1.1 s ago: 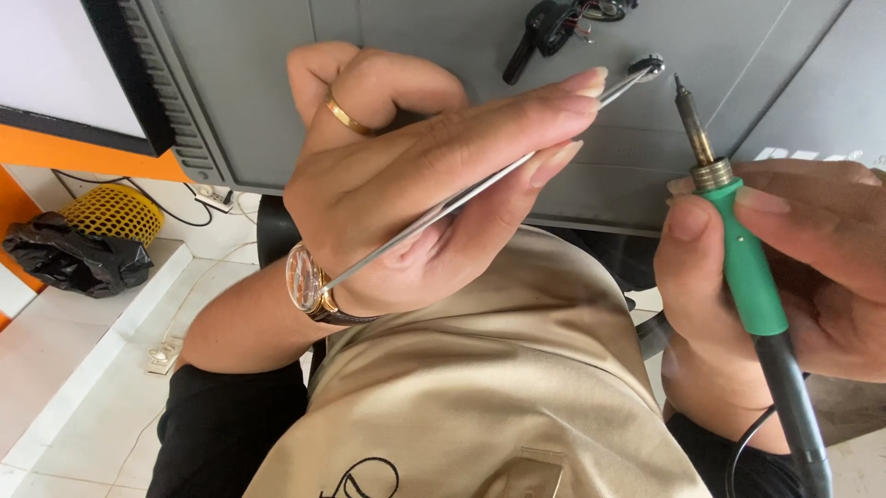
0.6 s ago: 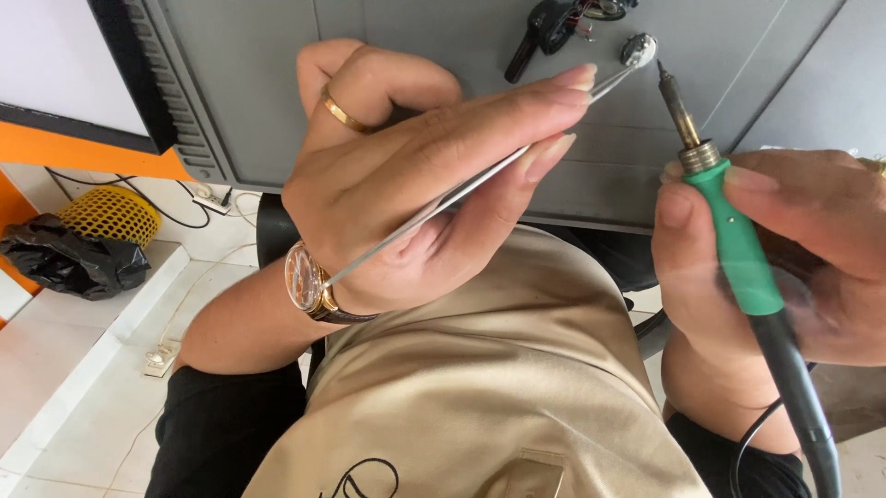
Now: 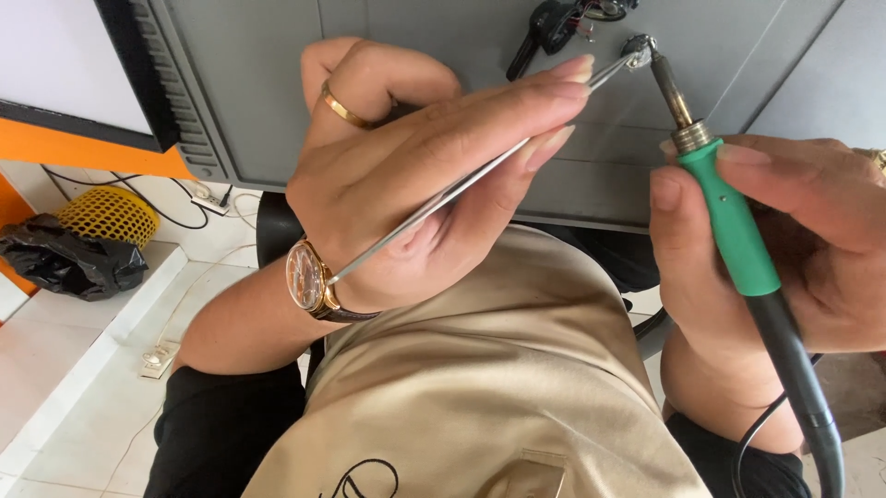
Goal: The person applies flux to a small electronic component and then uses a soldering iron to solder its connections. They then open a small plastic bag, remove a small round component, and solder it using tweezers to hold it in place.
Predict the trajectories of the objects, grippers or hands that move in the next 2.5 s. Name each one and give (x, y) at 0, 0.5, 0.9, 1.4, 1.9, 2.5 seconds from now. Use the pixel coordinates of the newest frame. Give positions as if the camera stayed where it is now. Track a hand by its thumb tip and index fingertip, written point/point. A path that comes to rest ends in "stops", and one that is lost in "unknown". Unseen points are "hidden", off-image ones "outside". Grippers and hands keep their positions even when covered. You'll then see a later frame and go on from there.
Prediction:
metal tweezers: (478, 174) (470, 186) (369, 248) (342, 214) (437, 205) (430, 208)
green-handled soldering iron: (738, 235) (762, 247) (793, 283) (838, 221) (824, 231) (802, 235)
left hand: (531, 102)/(566, 90) (509, 107)/(559, 103) (430, 177)/(450, 159) (407, 123)/(426, 105) (475, 81)/(528, 101) (506, 123)/(508, 89)
right hand: (667, 164)/(735, 163) (703, 174)/(749, 179) (748, 217)/(777, 211) (843, 248)/(754, 244) (851, 251)/(768, 225) (847, 242)/(812, 207)

